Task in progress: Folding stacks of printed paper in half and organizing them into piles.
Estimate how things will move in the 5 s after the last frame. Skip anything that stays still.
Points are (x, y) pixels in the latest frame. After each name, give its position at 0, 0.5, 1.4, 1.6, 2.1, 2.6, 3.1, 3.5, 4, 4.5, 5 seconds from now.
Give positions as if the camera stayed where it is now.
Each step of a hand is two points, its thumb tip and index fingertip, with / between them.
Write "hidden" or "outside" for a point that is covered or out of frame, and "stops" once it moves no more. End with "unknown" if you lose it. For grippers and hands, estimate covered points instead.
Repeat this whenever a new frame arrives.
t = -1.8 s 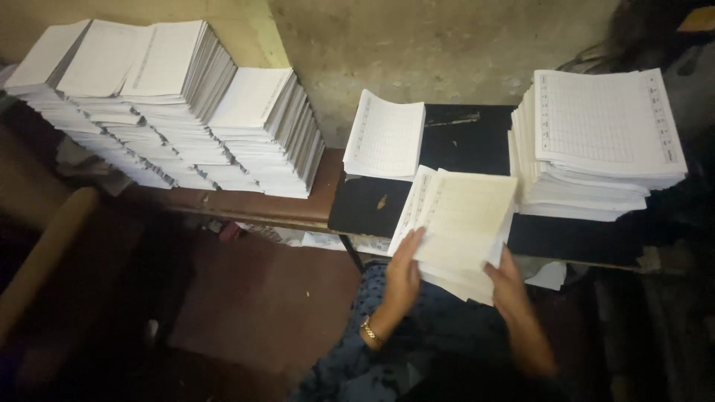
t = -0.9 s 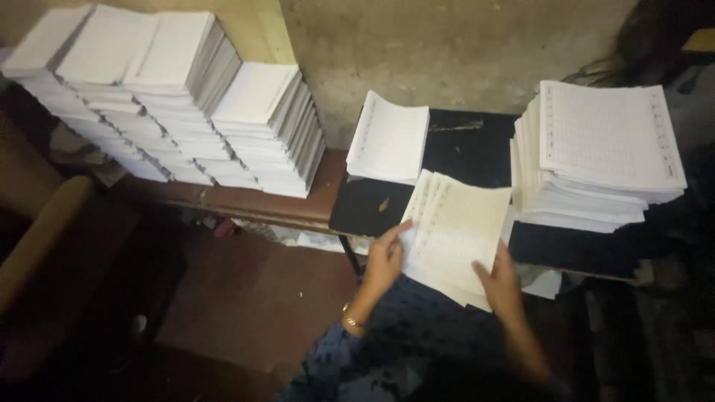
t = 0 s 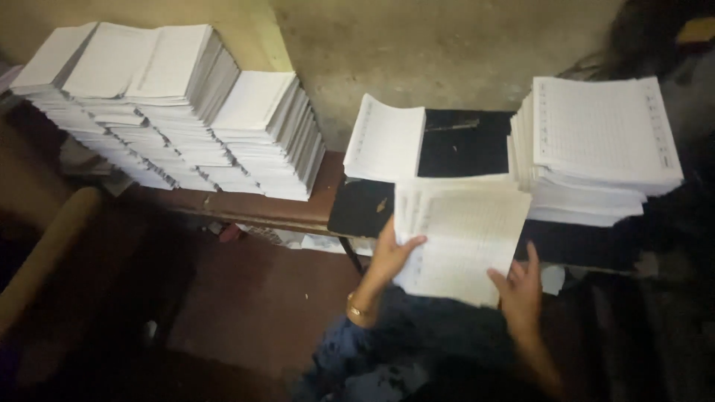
bundle of folded printed sheets: (460, 238) (461, 200) (458, 188) (458, 188) (455, 191) (458, 223) (457, 236) stops
left hand: (424, 237)/(409, 208) (441, 224)/(406, 171) (441, 231)/(402, 158) (443, 226)/(403, 160) (429, 221)/(409, 183) (421, 231)/(416, 234) (420, 246)/(418, 248) (422, 253)/(418, 253) (423, 254)/(419, 256) (424, 264)/(423, 268) (418, 257)/(419, 258)
right hand: (491, 271)/(529, 245) (483, 217)/(512, 193) (483, 226)/(499, 190) (485, 223)/(497, 196) (484, 213)/(484, 210) (486, 236)/(494, 235) (424, 246)/(411, 241) (405, 240)/(393, 237) (410, 200)/(400, 196) (414, 187)/(404, 184) (413, 186)/(402, 183)

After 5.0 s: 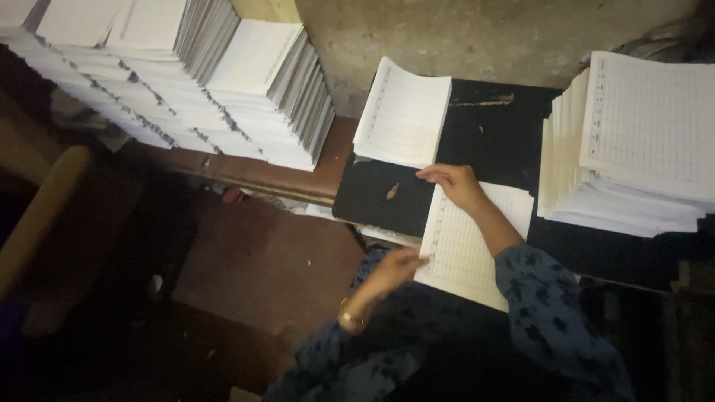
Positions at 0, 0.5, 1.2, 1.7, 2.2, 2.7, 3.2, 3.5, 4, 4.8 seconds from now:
bundle of folded printed sheets: (473, 242) (472, 254) (468, 248) (469, 246) (470, 246) (457, 268) (480, 230) (494, 191) stops
left hand: (429, 259)/(429, 258) (427, 244)/(427, 247) (425, 268)/(423, 275) (418, 277)/(413, 299) (435, 238)/(431, 246) (424, 253)/(426, 251) (431, 239)/(426, 211) (442, 203)/(441, 179) (438, 204)/(443, 188) (439, 205)/(442, 196)
right hand: (430, 176)/(418, 172) (420, 205)/(414, 187) (427, 181)/(415, 170) (429, 178)/(414, 168) (431, 178)/(418, 166) (539, 257)/(531, 282) (513, 249)/(516, 242) (519, 210)/(529, 197) (524, 215)/(527, 207) (515, 217)/(529, 204)

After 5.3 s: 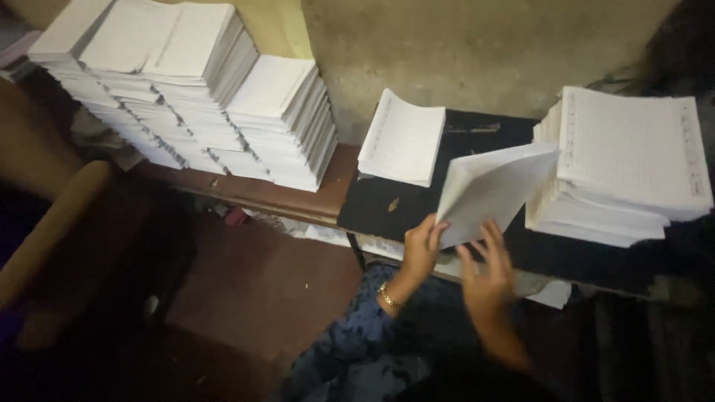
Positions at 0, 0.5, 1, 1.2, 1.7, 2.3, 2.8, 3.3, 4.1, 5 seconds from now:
bundle of folded printed sheets: (489, 192) (463, 270) (468, 262) (467, 264) (468, 261) (468, 263) (466, 265) (471, 269) (465, 272) (486, 200)
left hand: (445, 224)/(448, 222) (433, 258)/(432, 256) (433, 253)/(432, 256) (433, 255)/(432, 257) (422, 272)/(424, 278) (433, 247)/(434, 254) (427, 277)/(429, 288) (429, 271)/(425, 277) (434, 268)/(438, 255) (433, 212)/(435, 199)
right hand: (458, 247)/(480, 229) (467, 265)/(457, 248) (424, 240)/(409, 231) (428, 222)/(416, 213) (432, 202)/(419, 193) (437, 196)/(425, 184) (434, 199)/(424, 185) (438, 203)/(428, 187) (537, 263)/(529, 267) (505, 222)/(511, 209)

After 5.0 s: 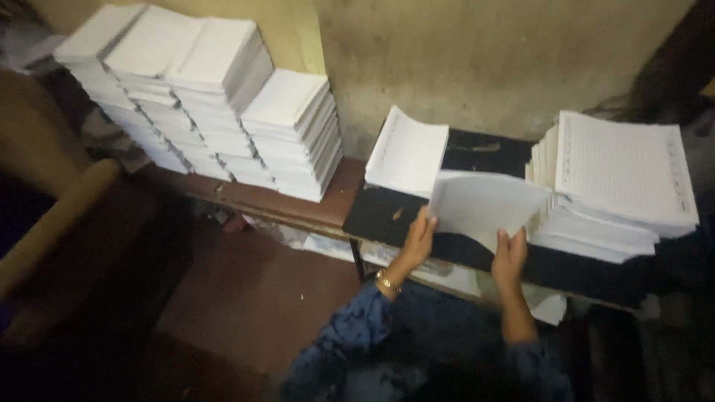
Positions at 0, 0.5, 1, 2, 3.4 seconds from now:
bundle of folded printed sheets: (485, 209) (476, 190) (431, 152) (460, 201) (413, 142)
left hand: (435, 217)/(436, 206) (421, 211)/(422, 209) (419, 222)/(406, 204) (427, 206)/(421, 193) (380, 152)/(379, 130)
right hand: (503, 232)/(509, 220) (491, 209)/(513, 193) (397, 191)/(413, 188) (493, 210)/(503, 202) (432, 158)/(437, 155)

